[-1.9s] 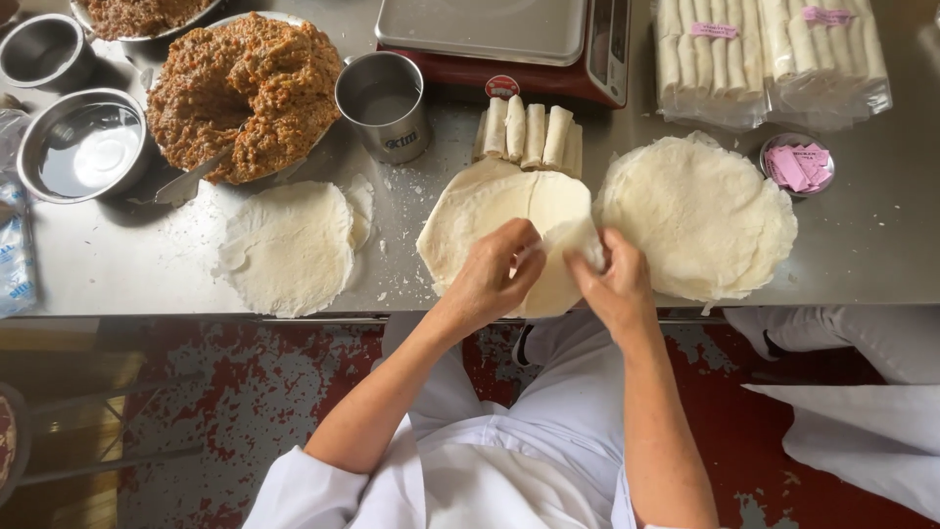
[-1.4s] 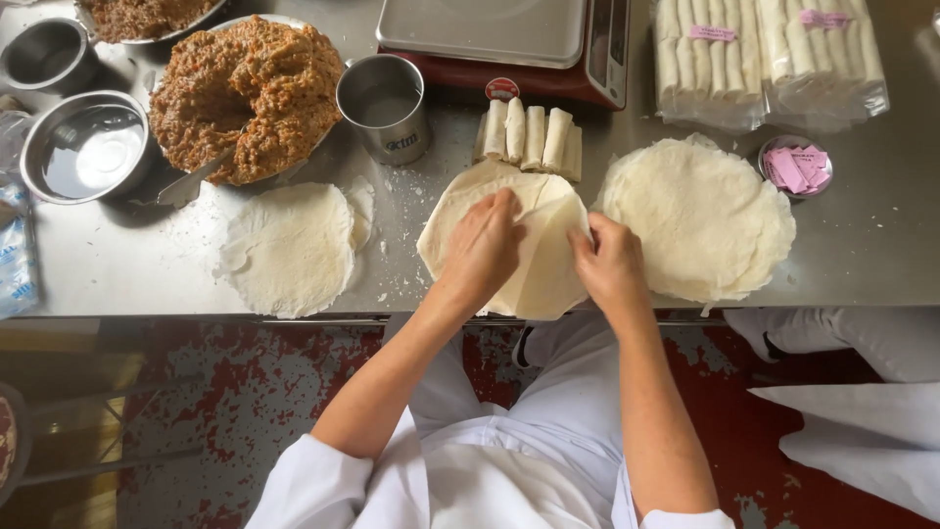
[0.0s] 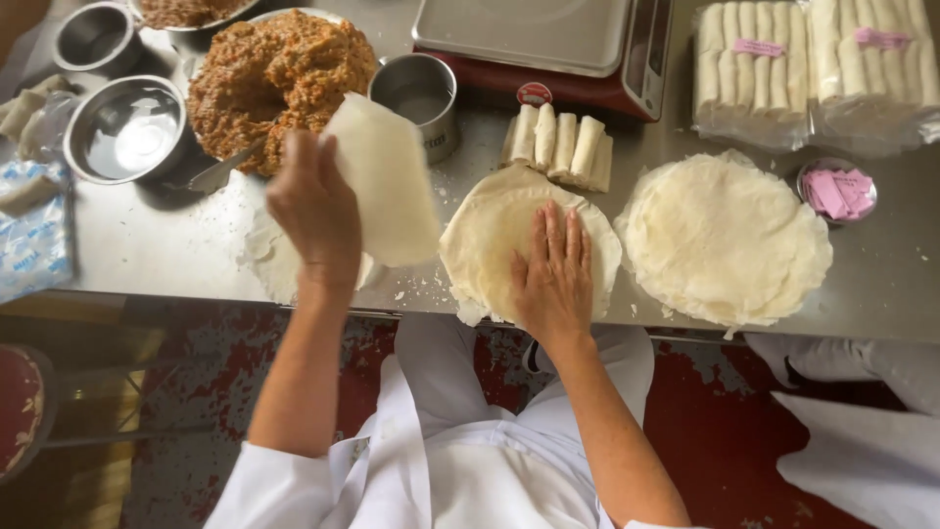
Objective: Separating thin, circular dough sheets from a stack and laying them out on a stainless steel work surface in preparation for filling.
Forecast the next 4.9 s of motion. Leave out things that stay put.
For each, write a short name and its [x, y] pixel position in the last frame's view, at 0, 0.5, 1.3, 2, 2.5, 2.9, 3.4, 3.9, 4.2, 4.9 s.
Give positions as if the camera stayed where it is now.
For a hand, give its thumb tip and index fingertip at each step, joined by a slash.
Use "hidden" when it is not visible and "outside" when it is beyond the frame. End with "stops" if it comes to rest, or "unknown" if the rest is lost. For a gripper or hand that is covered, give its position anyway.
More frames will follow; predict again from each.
thin round dough sheet: [382, 182] [523, 273] [543, 268] [541, 267] [549, 262] [552, 257] [530, 247] [539, 267] [545, 268] [566, 228]
left hand: [349, 143]/[346, 152] [562, 216]/[552, 179] [558, 267]/[562, 263] [560, 261]/[565, 262] [549, 254]/[553, 253] [528, 238]/[526, 235] [510, 212]/[507, 209] [552, 211]/[541, 212] [564, 216]/[549, 212] [533, 190]/[531, 190]
right hand: [511, 252]/[535, 211] [563, 242]/[556, 221] [568, 260]/[572, 259] [569, 256]/[565, 258] [579, 259]/[575, 263] [577, 255]/[573, 260] [582, 217]/[578, 237] [557, 206]/[558, 226] [576, 211]/[570, 236] [595, 217]/[602, 219]

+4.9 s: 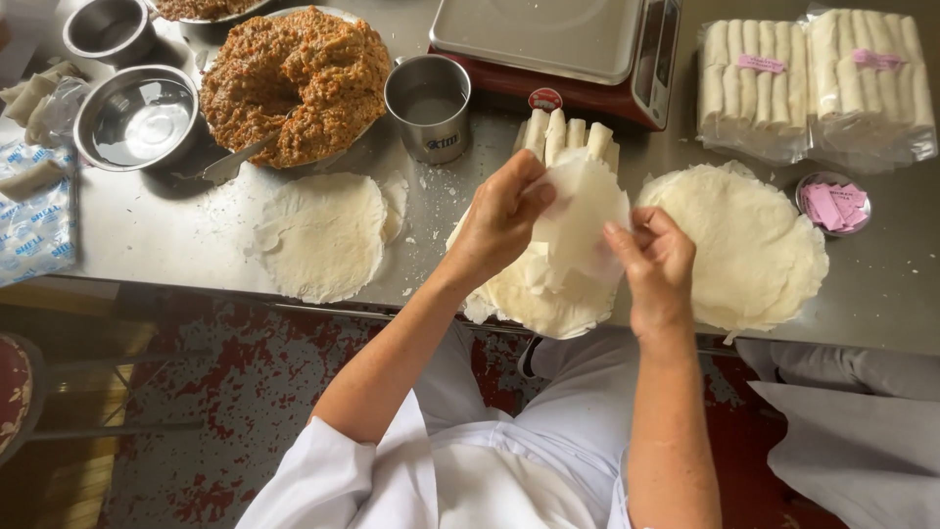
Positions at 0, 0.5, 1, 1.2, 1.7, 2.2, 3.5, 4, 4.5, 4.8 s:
thin round dough sheet: [576, 228] [593, 231] [604, 249] [602, 228] [611, 242] [611, 247] [751, 244] [715, 234] stops
thin round dough sheet: hidden hidden hidden hidden hidden hidden [536, 251] [536, 251] [545, 248] [531, 183]
left hand: [545, 190]/[543, 190] [578, 185]/[568, 187] [599, 205]/[598, 194] [563, 175]/[573, 171] [636, 218]/[628, 189] [586, 173]/[583, 178] [752, 314]/[753, 296] [530, 326]/[552, 306] [540, 289]/[552, 294] [509, 258]/[519, 256]
right hand: [605, 218]/[612, 220] [605, 217]/[616, 229] [622, 204]/[626, 222] [644, 208]/[637, 236] [649, 216]/[643, 245] [671, 198]/[654, 220] [790, 238]/[795, 247] [779, 209]/[804, 188] [614, 253]/[612, 252] [600, 218]/[595, 215]

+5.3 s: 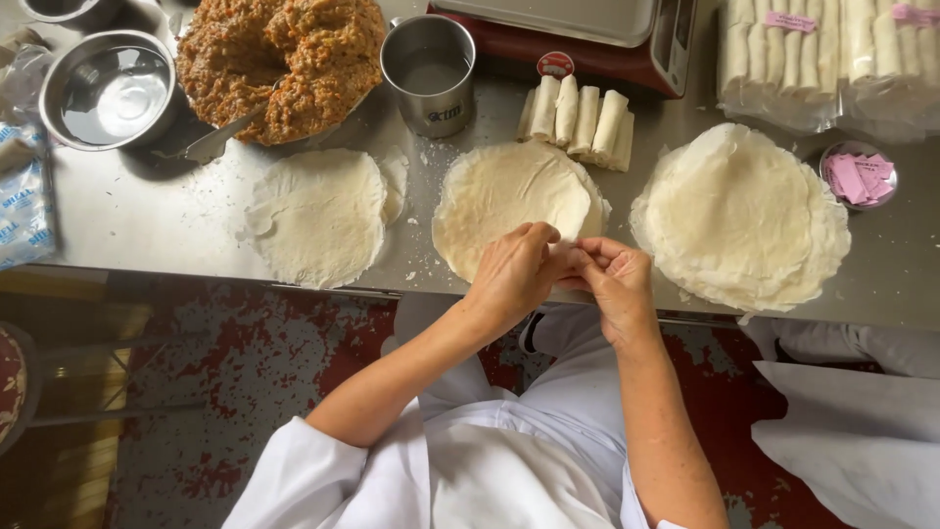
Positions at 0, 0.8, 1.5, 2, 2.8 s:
thin round dough sheet: [521, 217] [537, 224] [551, 246] [548, 258] [541, 285]
left hand: [558, 256]/[554, 243] [525, 222]/[531, 215] [561, 207]/[554, 196] [585, 198]/[574, 186] [544, 236]/[560, 235]
right hand: [567, 247]/[565, 246] [587, 242]/[576, 240] [585, 225]/[582, 212] [595, 222]/[587, 217] [574, 245]/[576, 242]

